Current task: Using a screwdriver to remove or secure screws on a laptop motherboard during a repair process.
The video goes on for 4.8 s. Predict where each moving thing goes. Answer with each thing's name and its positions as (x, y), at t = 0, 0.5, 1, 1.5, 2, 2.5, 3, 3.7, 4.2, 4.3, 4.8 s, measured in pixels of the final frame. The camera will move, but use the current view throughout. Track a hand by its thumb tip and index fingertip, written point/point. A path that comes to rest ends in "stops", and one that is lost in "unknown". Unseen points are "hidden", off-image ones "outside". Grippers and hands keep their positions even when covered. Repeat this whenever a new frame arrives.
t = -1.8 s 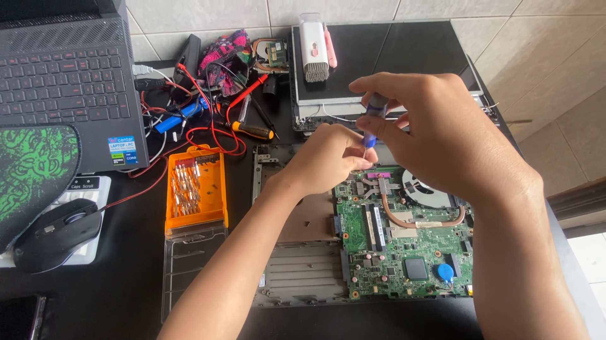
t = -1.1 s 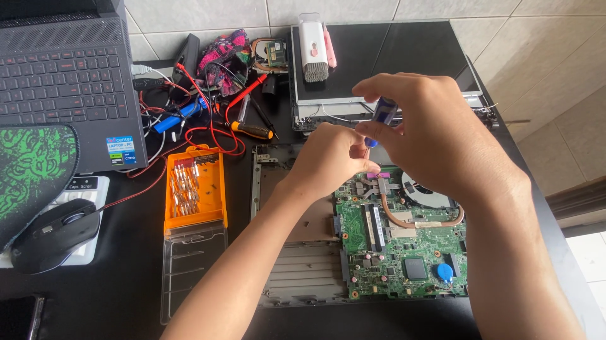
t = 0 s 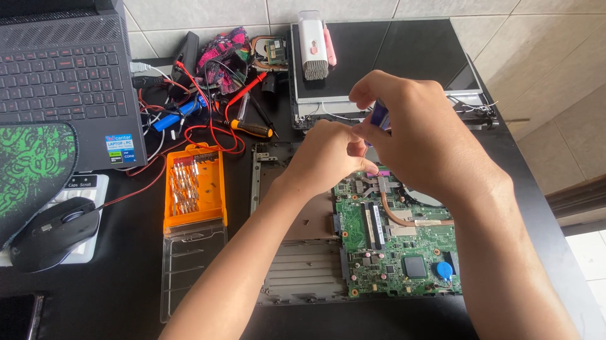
blue-handled screwdriver: (378, 117) (383, 117) (376, 113) (347, 127) (348, 127) (429, 97) (466, 93) (480, 73) (476, 117) (482, 128) (535, 177)
left hand: (377, 172)/(351, 163) (374, 167)/(361, 166) (372, 166)/(361, 162) (336, 179)/(324, 179) (333, 180)/(309, 188) (403, 175)/(379, 189) (430, 178)/(401, 194) (424, 158)/(397, 179) (436, 175)/(412, 195) (434, 179)/(438, 171) (506, 212)/(511, 217)
right hand: (367, 127)/(355, 104) (361, 128)/(357, 88) (370, 120)/(351, 83) (325, 140)/(315, 101) (327, 141)/(313, 103) (401, 91)/(399, 42) (422, 69)/(471, 64) (439, 47)/(490, 31) (450, 125)/(460, 47) (468, 137)/(467, 73) (575, 158)/(549, 148)

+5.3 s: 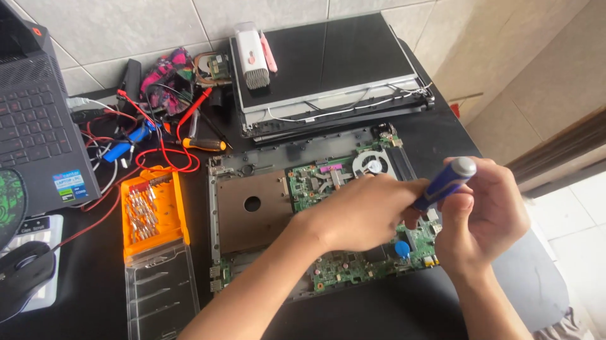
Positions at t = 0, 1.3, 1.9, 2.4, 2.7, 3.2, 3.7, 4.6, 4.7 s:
blue-handled screwdriver: (439, 187) (435, 193) (440, 200) (444, 200) (436, 196) (428, 193) (436, 198) (432, 194) (430, 197)
left hand: (386, 217)/(415, 219) (395, 213)/(454, 206) (384, 219)/(400, 233) (390, 216)/(413, 232) (390, 217)/(417, 226) (403, 224)/(406, 229) (413, 231)/(395, 226) (407, 239)/(414, 231) (406, 237)/(411, 235)
right hand: (463, 197)/(453, 166) (437, 186)/(450, 175) (422, 188)/(455, 190) (420, 180)/(454, 191) (414, 184)/(444, 186) (415, 193)/(425, 186) (440, 208)/(426, 157) (420, 197)/(409, 180) (419, 201)/(397, 177)

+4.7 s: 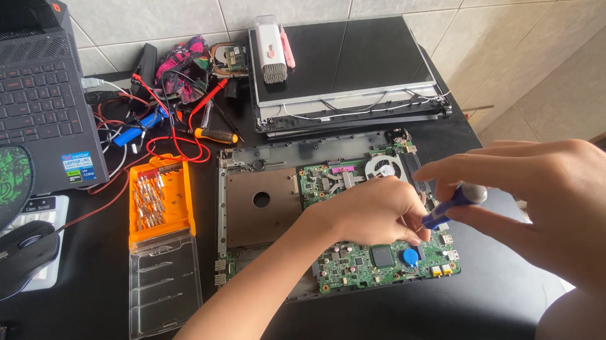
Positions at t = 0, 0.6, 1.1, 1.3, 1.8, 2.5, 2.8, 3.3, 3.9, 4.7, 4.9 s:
blue-handled screwdriver: (448, 207) (452, 204) (445, 207) (460, 209) (456, 204) (457, 203) (456, 203) (456, 204) (450, 202) (460, 202) (459, 201)
left hand: (417, 245)/(422, 243) (426, 245)/(401, 230) (419, 245)/(428, 243) (429, 252)/(401, 246) (429, 255)/(401, 232) (422, 248)/(410, 238) (426, 252)/(426, 244) (427, 253)/(413, 243) (420, 246)/(419, 243) (425, 256)/(402, 239) (424, 257)/(406, 241)
right hand: (439, 209)/(418, 184) (436, 216)/(435, 207) (440, 214)/(423, 210) (430, 224)/(427, 204) (439, 209)/(421, 202) (430, 220)/(415, 194) (438, 212)/(414, 193) (426, 231)/(409, 190) (437, 216)/(414, 193) (437, 216)/(426, 186) (439, 218)/(432, 186)

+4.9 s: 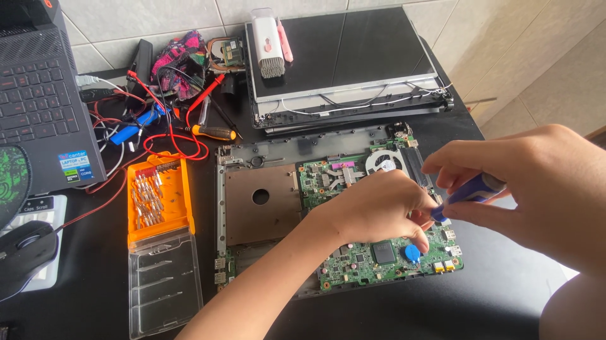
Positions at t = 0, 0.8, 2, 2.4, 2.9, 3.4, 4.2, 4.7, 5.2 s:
blue-handled screwdriver: (462, 196) (463, 196) (455, 195) (464, 198) (451, 197) (461, 196) (356, 199) (316, 212) (316, 211)
left hand: (426, 254)/(407, 238) (427, 254)/(406, 236) (420, 241)/(423, 240) (429, 253)/(405, 238) (421, 239)/(421, 242) (424, 242)/(422, 242) (324, 228)/(327, 240) (286, 234)/(290, 236) (284, 229)/(286, 232)
right hand: (441, 214)/(434, 182) (438, 208)/(424, 166) (435, 214)/(409, 163) (436, 221)/(421, 176) (437, 216)/(415, 186) (434, 210)/(437, 189) (343, 225)/(339, 185) (309, 231)/(313, 210) (307, 236)/(311, 210)

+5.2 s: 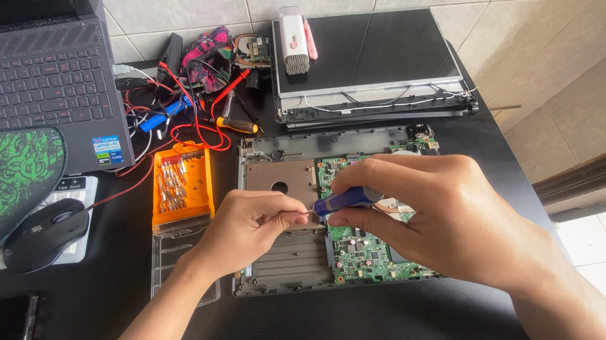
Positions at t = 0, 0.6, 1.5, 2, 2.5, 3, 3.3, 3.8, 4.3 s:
blue-handled screwdriver: (341, 201) (339, 201) (396, 172) (491, 163) (528, 164) (511, 167) (514, 165) (513, 169) (516, 177)
left hand: (305, 218)/(307, 222) (298, 213)/(300, 215) (305, 219)/(309, 212) (392, 238)/(407, 210) (472, 219)/(465, 203) (482, 203)/(487, 205) (486, 204)/(489, 205) (483, 204)/(485, 209) (482, 208)/(489, 212)
right hand: (335, 222)/(340, 197) (334, 225)/(334, 195) (376, 198)/(394, 169) (443, 184)/(491, 163) (503, 179)/(525, 171) (487, 178)/(515, 164) (498, 171)/(512, 160) (510, 161)/(512, 150) (508, 169)/(522, 167)

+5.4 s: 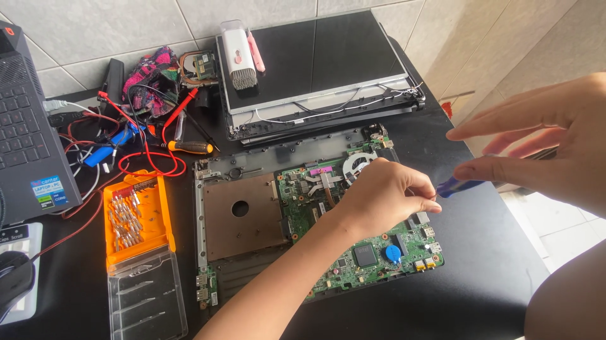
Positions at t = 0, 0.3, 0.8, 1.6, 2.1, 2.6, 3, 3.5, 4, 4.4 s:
blue-handled screwdriver: (465, 179) (454, 170) (460, 173) (458, 167) (462, 174) (462, 168) (466, 178) (456, 168) stops
left hand: (440, 210)/(432, 210) (442, 214)/(412, 208) (430, 203)/(427, 211) (433, 212)/(446, 196) (433, 206)/(435, 208) (430, 203)/(442, 204) (431, 205)/(433, 210) (432, 206)/(437, 203) (428, 201)/(429, 209) (431, 205)/(436, 201)
right hand: (456, 173)/(449, 136) (458, 172)/(452, 140) (468, 173)/(450, 139) (473, 167)/(444, 136) (460, 176)/(443, 130) (465, 165)/(437, 132) (454, 181)/(439, 133) (469, 165)/(444, 148) (457, 181)/(442, 139) (469, 167)/(443, 150)

